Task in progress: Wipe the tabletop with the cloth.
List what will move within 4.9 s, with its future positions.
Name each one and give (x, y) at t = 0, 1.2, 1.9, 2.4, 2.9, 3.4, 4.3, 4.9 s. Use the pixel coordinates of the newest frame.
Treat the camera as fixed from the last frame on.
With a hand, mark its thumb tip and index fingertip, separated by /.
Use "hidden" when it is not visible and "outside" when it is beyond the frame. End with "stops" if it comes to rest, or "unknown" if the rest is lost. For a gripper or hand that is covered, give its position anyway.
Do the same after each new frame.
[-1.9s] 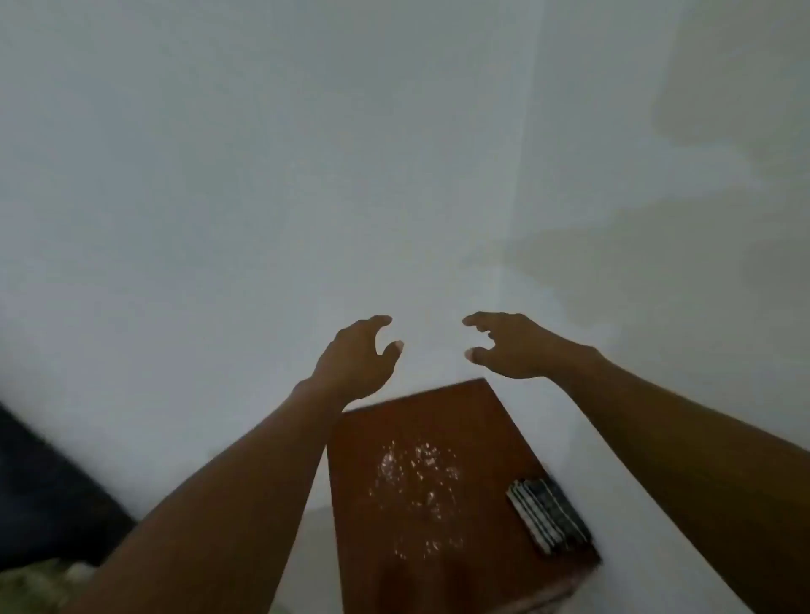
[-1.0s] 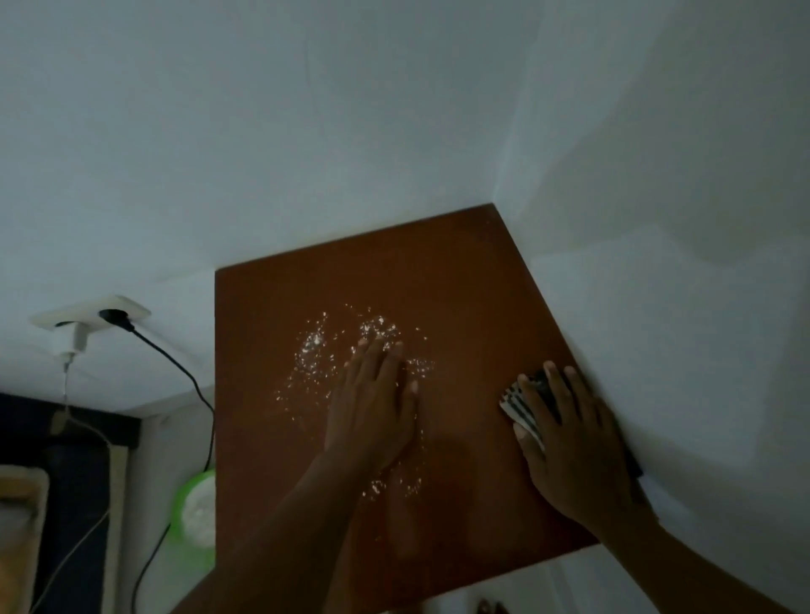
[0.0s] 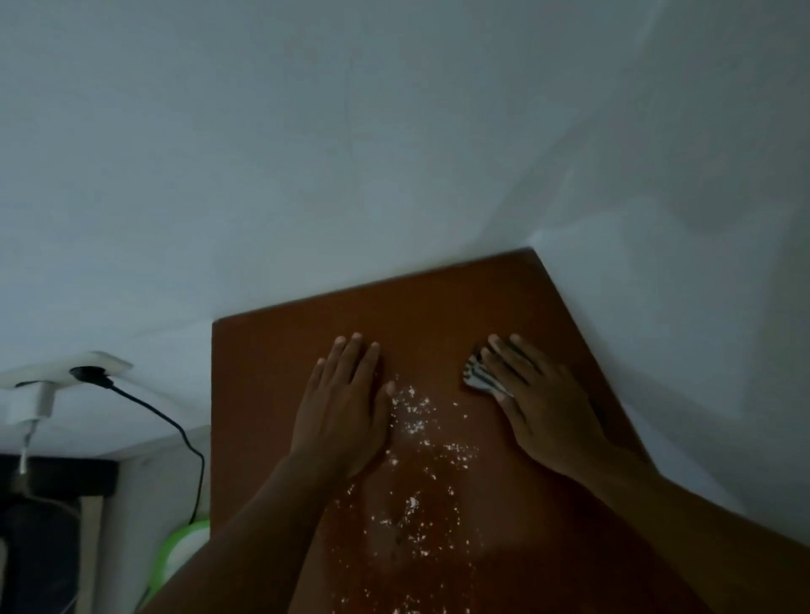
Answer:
black and white checked cloth: (491, 377) (369, 401) (347, 432) (308, 425) (336, 496) (378, 470) (424, 477) (292, 516)
left hand: (389, 381)/(374, 338) (265, 464)/(261, 409) (270, 458)/(271, 399) (237, 524)/(240, 450) (248, 517)/(243, 448) (266, 537)/(253, 470) (268, 532)/(254, 469) outside/(216, 569)
right hand: (499, 390)/(487, 348) (385, 401)/(363, 379) (364, 435)/(335, 413) (305, 444)/(274, 410) (313, 493)/(311, 427) (383, 442)/(348, 404) (434, 475)/(418, 431) (274, 528)/(253, 488)

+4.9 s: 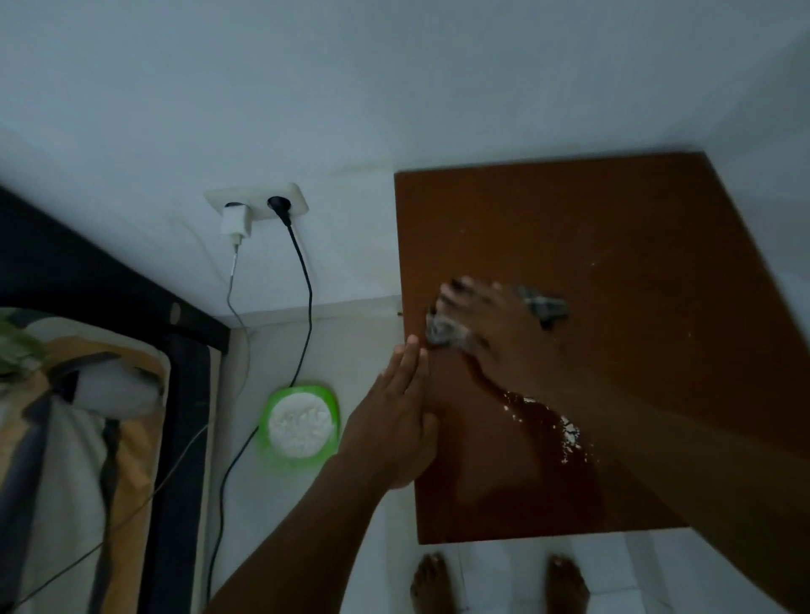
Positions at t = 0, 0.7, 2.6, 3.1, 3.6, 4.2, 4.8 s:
black and white checked cloth: (487, 317) (583, 271) (630, 160) (647, 384) (664, 436) (645, 277) (669, 473)
left hand: (430, 408)/(423, 345) (433, 412)/(423, 347) (553, 384)/(507, 330) (559, 386)/(507, 334) (556, 390)/(511, 338) (554, 391)/(509, 338) (522, 410)/(500, 355)
right hand: (467, 326)/(445, 298) (582, 278)/(581, 248) (628, 170)/(619, 149) (643, 425)/(606, 398) (697, 453)/(662, 426) (660, 304)/(641, 273) (706, 476)/(676, 458)

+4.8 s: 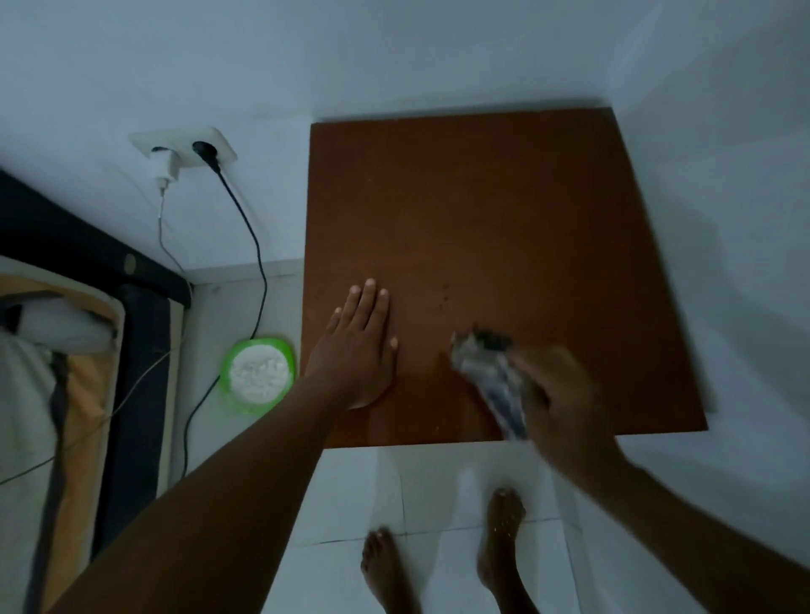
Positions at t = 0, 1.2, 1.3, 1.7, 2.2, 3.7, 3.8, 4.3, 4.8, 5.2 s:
black and white checked cloth: (491, 375) (396, 165) (387, 123) (388, 305) (447, 241) (402, 260) (360, 340) (329, 256) (340, 402) (450, 190)
left hand: (395, 333)/(383, 286) (330, 307)/(330, 264) (332, 302)/(329, 256) (335, 306)/(330, 260) (366, 341)/(347, 295) (305, 422)/(316, 364) (291, 427)/(307, 368) (280, 444)/(295, 380) (294, 439)/(300, 373) (311, 399)/(319, 340)
right hand: (516, 375)/(500, 364) (418, 172)/(409, 159) (403, 131)/(392, 111) (404, 315)/(383, 319) (447, 253)/(450, 234) (407, 288)/(406, 261) (371, 364)/(361, 339) (351, 259)/(334, 239) (358, 408)/(340, 400) (454, 204)/(455, 195)

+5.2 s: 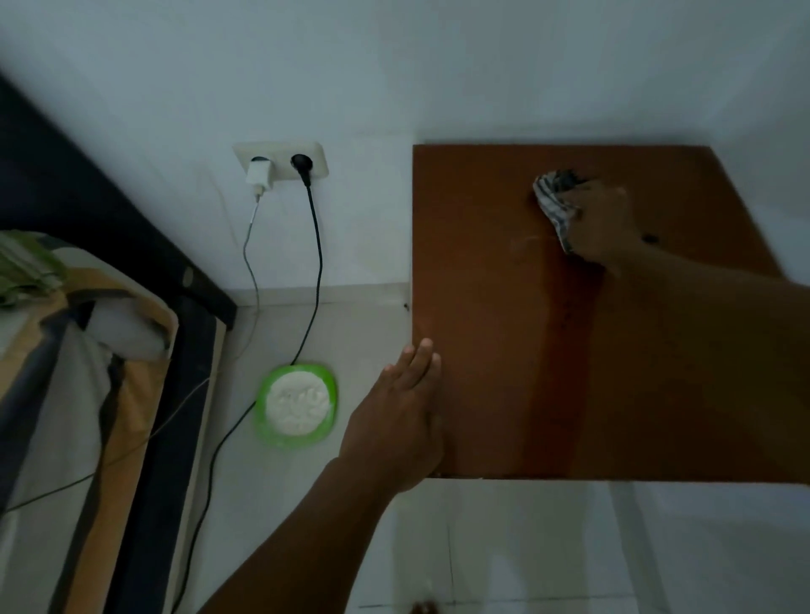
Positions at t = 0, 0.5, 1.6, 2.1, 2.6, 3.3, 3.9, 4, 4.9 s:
black and white checked cloth: (561, 205) (511, 480) (651, 460) (711, 398) (809, 376) (702, 462) (629, 428) (625, 426) (607, 441)
left hand: (434, 408)/(437, 345) (444, 404)/(437, 347) (556, 409)/(532, 346) (555, 409)/(529, 349) (573, 413)/(540, 352) (569, 442)/(543, 381) (531, 578)/(503, 491) (527, 576)/(501, 492) (457, 603)/(461, 522)
right hand: (567, 218)/(563, 211) (533, 511)/(499, 516) (679, 495)/(642, 473) (734, 440)/(700, 402) outside/(805, 359) (730, 498)/(709, 449) (636, 453)/(611, 405) (629, 456)/(615, 417) (607, 466)/(604, 427)

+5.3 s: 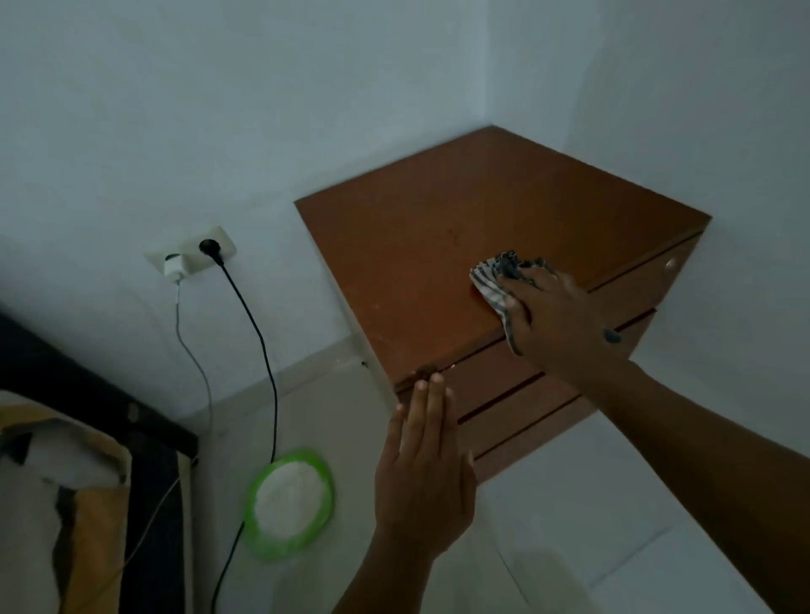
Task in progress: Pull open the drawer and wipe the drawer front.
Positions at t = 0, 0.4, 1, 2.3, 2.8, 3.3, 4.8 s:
black and white checked cloth: (504, 286) (504, 299) (492, 313) (487, 310) (484, 314) (483, 317) (533, 363)
brown wooden drawer with lock: (557, 332) (557, 332) (557, 332) (534, 351) (535, 358) (537, 366) (563, 412)
left hand: (466, 455)/(443, 395) (455, 429)/(436, 384) (446, 431)/(403, 393) (413, 376)/(394, 389) (415, 373)/(396, 389) (415, 371)/(403, 397) (439, 468)/(441, 419)
right hand: (512, 294)/(507, 279) (516, 295)/(509, 293) (503, 310)/(499, 306) (501, 307)/(497, 295) (497, 315)/(494, 304) (495, 318)/(488, 303) (534, 385)/(535, 359)

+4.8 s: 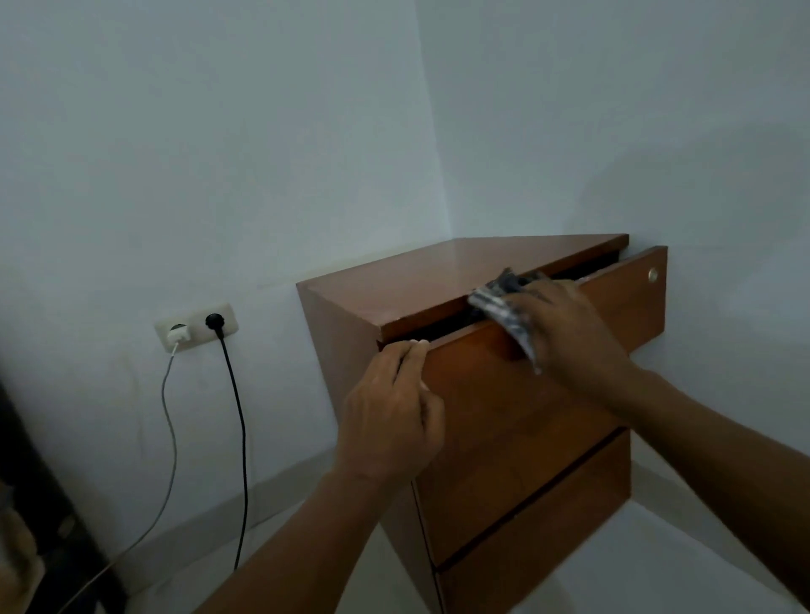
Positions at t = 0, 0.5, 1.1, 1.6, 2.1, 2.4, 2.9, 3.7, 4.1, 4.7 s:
black and white checked cloth: (506, 310) (497, 300) (624, 270) (603, 329) (579, 317) (566, 275) (643, 278) (598, 387) (574, 335) (593, 287)
brown wooden drawer with lock: (547, 354) (543, 342) (542, 339) (542, 339) (535, 337) (537, 334) (540, 331) (528, 330) stops
left hand: (426, 383)/(425, 346) (474, 329)/(479, 317) (524, 342)/(515, 290) (516, 347)/(532, 286) (510, 340)/(525, 286) (515, 345)/(532, 288) (526, 342)/(533, 284) (534, 359)/(529, 293) (538, 352)/(530, 292) (536, 348)/(530, 291)
right hand: (513, 333)/(507, 307) (509, 322)/(500, 293) (627, 279)/(632, 273) (601, 340)/(607, 327) (572, 335)/(588, 314) (569, 289)/(568, 266) (644, 287)/(635, 288) (595, 402)/(610, 378) (562, 351)/(572, 328) (596, 301)/(601, 274)

